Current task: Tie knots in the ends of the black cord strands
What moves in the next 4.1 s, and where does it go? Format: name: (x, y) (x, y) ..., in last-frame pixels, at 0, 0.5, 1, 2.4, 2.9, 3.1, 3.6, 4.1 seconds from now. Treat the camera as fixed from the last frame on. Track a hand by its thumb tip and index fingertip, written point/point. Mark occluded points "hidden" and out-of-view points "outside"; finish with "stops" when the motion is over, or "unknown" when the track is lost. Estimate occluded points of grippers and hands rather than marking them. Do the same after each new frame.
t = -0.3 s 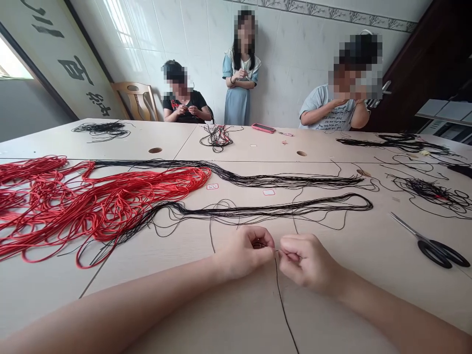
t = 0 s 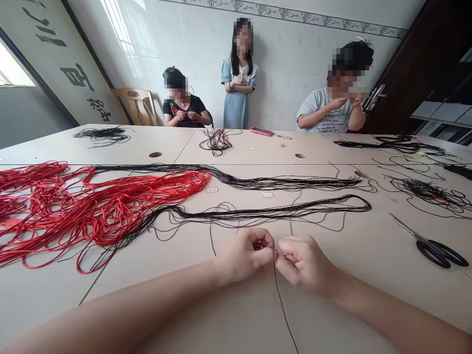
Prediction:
single black cord strand: (274, 254) (273, 241) (277, 251) (274, 255) (277, 250) (277, 249) (275, 257) (276, 243)
left hand: (270, 254)/(273, 256) (271, 239)/(268, 244) (278, 251)/(277, 264) (266, 256)/(267, 262) (269, 241)/(277, 258) (271, 252)/(277, 256) (275, 258)/(274, 264) (275, 240)/(274, 248)
right hand: (283, 258)/(301, 261) (270, 248)/(276, 261) (278, 252)/(291, 266) (286, 245)/(313, 256) (287, 239)/(317, 251) (287, 238)/(315, 249) (284, 243)/(313, 252) (282, 238)/(281, 244)

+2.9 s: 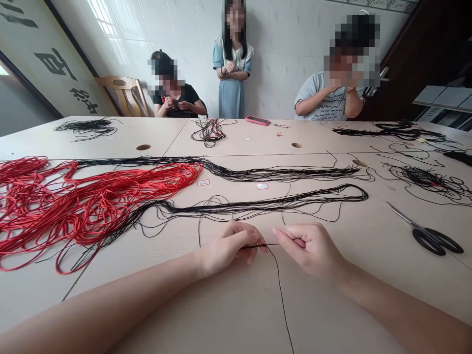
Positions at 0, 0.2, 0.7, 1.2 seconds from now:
left hand: (259, 237)/(266, 255) (260, 248)/(267, 252) (264, 254)/(263, 260) (265, 236)/(265, 244)
right hand: (278, 234)/(308, 245) (278, 233)/(307, 244) (275, 238)/(304, 247) (272, 233)/(272, 239)

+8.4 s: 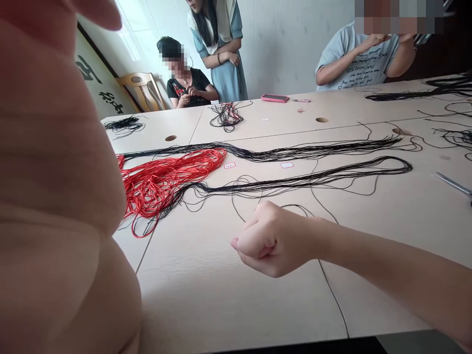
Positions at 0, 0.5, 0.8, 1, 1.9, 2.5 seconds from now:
right hand: (252, 251)/(278, 248) (255, 251)/(278, 247) (295, 245)/(305, 253) (326, 253)/(336, 264) (319, 256)/(306, 270) (322, 257)/(310, 271)

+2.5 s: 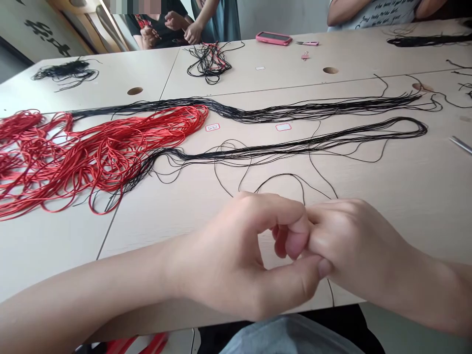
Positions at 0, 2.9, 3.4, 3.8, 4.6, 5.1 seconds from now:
left hand: (318, 269)/(294, 266) (251, 133)/(246, 109) (270, 180)/(268, 168) unknown
right hand: (314, 236)/(297, 250) (331, 144)/(319, 138) (293, 175)/(288, 183) unknown

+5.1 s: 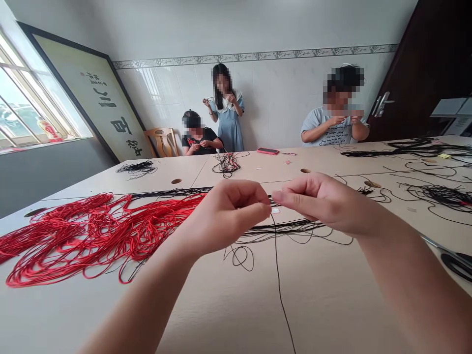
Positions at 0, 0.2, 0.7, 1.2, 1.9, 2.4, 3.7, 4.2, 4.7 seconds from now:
single black cord strand: (271, 210) (269, 209) (262, 202) (264, 201) (268, 209) (260, 202) (260, 200) (262, 196) (262, 192)
left hand: (267, 209)/(265, 222) (263, 207)/(264, 218) (257, 199)/(255, 210) (262, 195)/(256, 206) (263, 204)/(260, 214) (255, 195)/(253, 206) (255, 193)/(252, 206) (257, 194)/(254, 205) (250, 187)/(247, 197)
right hand: (273, 203)/(312, 207) (268, 197)/(308, 208) (265, 193)/(301, 203) (268, 211)/(273, 222) (269, 214)/(297, 224) (276, 197)/(281, 201) (280, 280)/(255, 221) (271, 253)/(268, 194) (276, 201)/(277, 209)

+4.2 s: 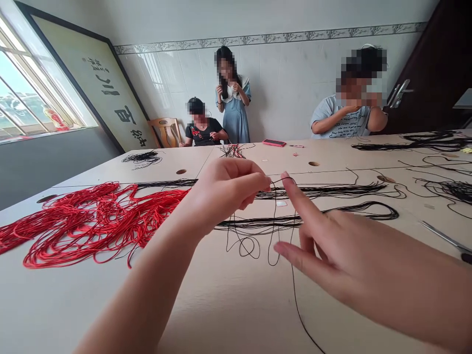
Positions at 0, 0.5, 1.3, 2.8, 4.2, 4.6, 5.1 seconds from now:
single black cord strand: (274, 185) (274, 181) (281, 191) (289, 197) (287, 191) (280, 197) (286, 198)
left hand: (268, 183)/(265, 195) (260, 176)/(257, 186) (280, 192)/(277, 201) (292, 195)/(282, 202) (282, 192)/(276, 202) (282, 195)/(276, 205) (279, 193)/(272, 202)
right hand: (283, 246)/(279, 184) (289, 191)/(289, 200) (289, 190)/(285, 195) (291, 193)/(289, 197) (294, 186)/(294, 193) (286, 212)/(279, 201) (308, 219)/(305, 217)

